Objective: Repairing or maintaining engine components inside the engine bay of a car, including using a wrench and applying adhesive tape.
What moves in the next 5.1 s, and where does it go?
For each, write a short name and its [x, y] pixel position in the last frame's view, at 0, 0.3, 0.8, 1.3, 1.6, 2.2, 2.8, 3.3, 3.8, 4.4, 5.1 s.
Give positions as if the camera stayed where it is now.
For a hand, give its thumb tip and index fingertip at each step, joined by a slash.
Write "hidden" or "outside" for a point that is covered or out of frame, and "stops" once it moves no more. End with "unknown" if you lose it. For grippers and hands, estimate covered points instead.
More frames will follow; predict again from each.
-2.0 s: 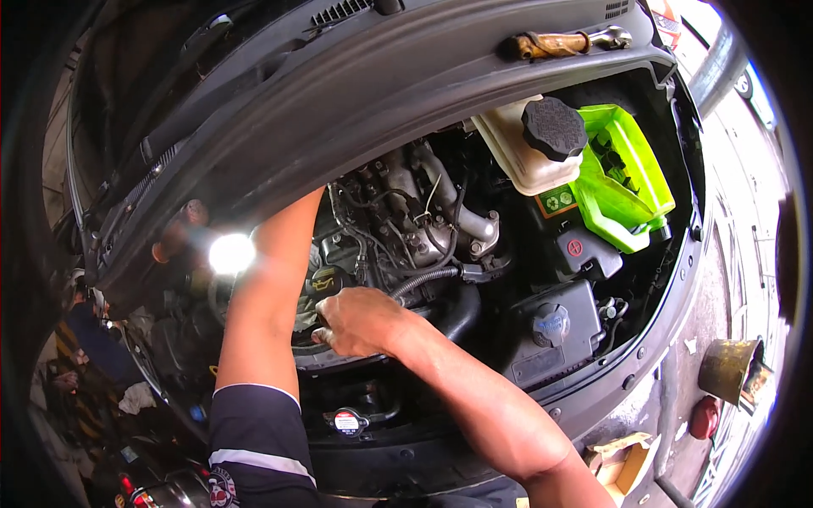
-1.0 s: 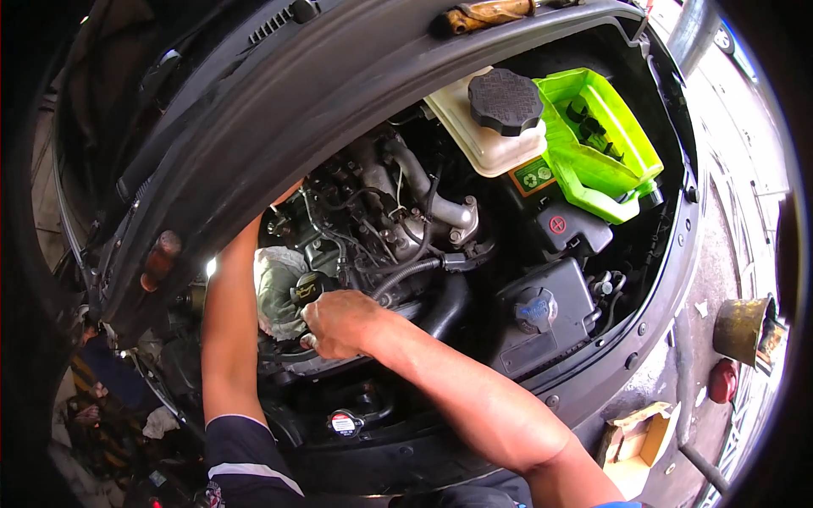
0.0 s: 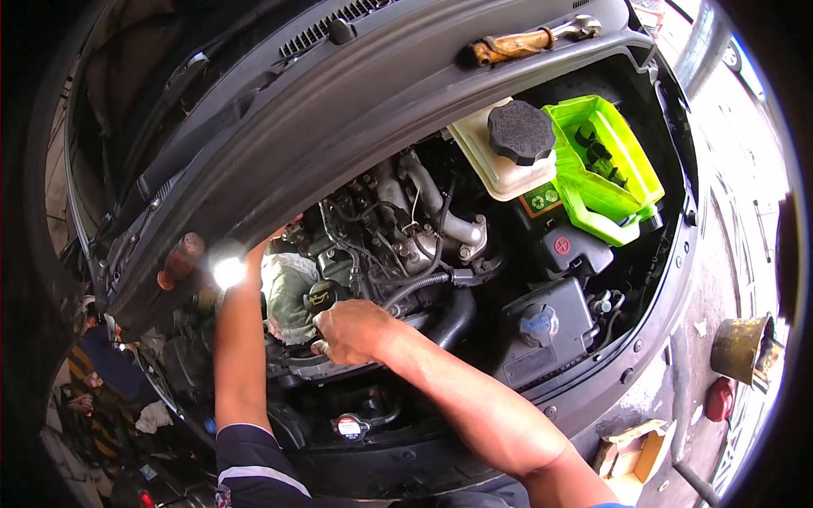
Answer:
left hand: [300, 197]/[283, 182] [288, 219]/[282, 208] [281, 219]/[273, 208] [277, 218]/[270, 206] [279, 217]/[273, 204] [296, 206]/[279, 201] [277, 227]/[261, 216] [279, 229]/[265, 220] [284, 225]/[272, 216] [286, 216]/[274, 208] [268, 233]/[258, 226]

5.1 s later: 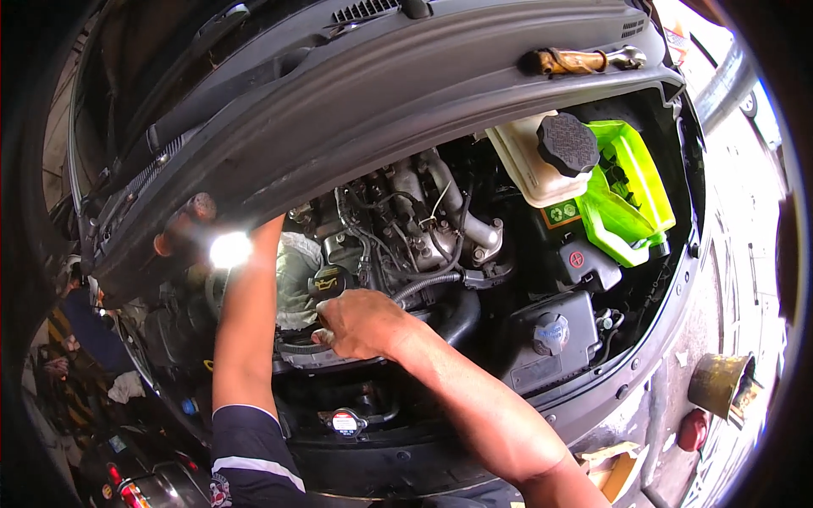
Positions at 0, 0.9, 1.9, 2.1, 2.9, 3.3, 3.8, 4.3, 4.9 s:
bent metal pipe: hidden hidden [289, 436] [301, 449] [446, 468] [443, 469] [501, 377] [520, 367] [281, 69]
left hand: [275, 210]/[266, 201] [270, 250]/[265, 247] [268, 470]/[283, 458] [282, 500]/[290, 477] [402, 486]/[408, 472] [417, 502]/[418, 481] [363, 489]/[362, 471] [307, 433]/[292, 419] [302, 420]/[295, 411]
right hand: [318, 337]/[335, 325] [328, 298]/[340, 295] [300, 391]/[303, 396] [308, 416]/[315, 415] [490, 460]/[480, 453] [492, 453]/[482, 448] [536, 416]/[517, 414] [535, 419]/[521, 411] [388, 158]/[378, 134]

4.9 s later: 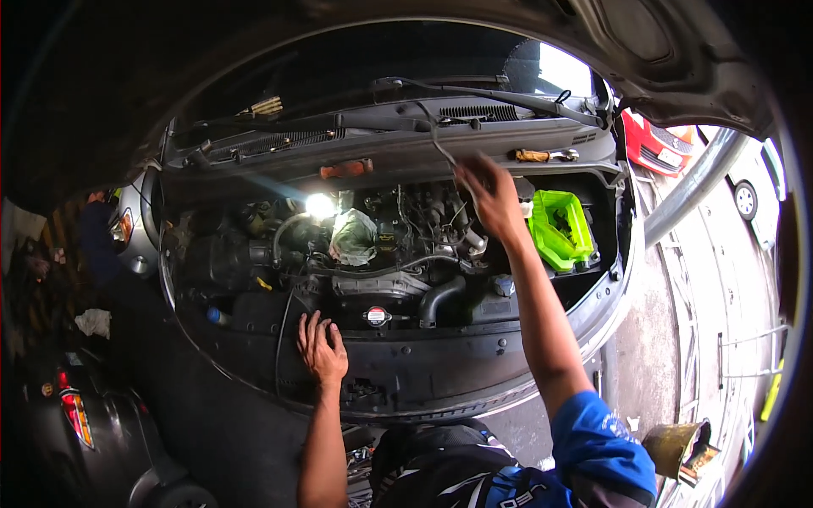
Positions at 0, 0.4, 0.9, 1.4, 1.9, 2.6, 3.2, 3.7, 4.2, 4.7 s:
bent metal pipe: [434, 135] [360, 125] [406, 103] [444, 290] [441, 383] outside outside outside outside hidden
left hand: [333, 327]/[327, 322] [333, 329]/[329, 326] [333, 328]/[330, 324] [328, 329]/[327, 325] [359, 342]/[359, 332] outside outside outside outside unknown
right hand: [458, 173]/[454, 167] [396, 121]/[385, 115] [444, 117]/[438, 107] [469, 306]/[465, 314] [468, 390]/[467, 390] [329, 462]/[324, 453] [222, 482]/[226, 477] [159, 500]/[160, 497] outside unknown

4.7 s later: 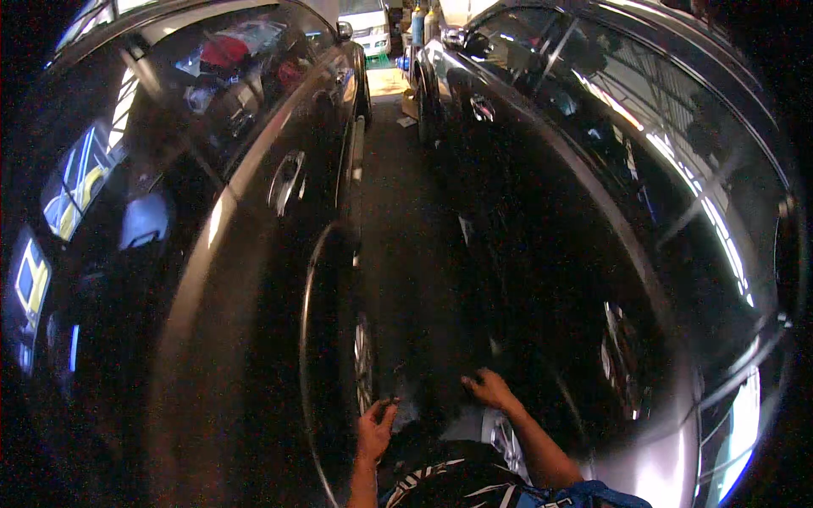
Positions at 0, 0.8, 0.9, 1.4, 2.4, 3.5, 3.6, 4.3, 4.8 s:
bent metal pipe: [387, 404] [365, 143] [365, 129] [371, 74] [373, 42] [358, 34] [354, 34] [330, 40] [301, 42]
left hand: [395, 406]/[396, 401] [372, 142]/[370, 145] [369, 129]/[368, 132] [372, 75]/[372, 77] [374, 42]/[374, 44] [361, 33]/[360, 36] [356, 33]/[356, 35] [331, 39]/[330, 40] [304, 41]/[304, 42]
right hand: [465, 374]/[475, 374] [407, 135]/[411, 141] [396, 115]/[400, 122] [391, 79]/[394, 86] [390, 53]/[392, 56] [368, 42]/[369, 44] [367, 44]/[368, 45] [359, 56]/[361, 57] [320, 52]/[321, 53]

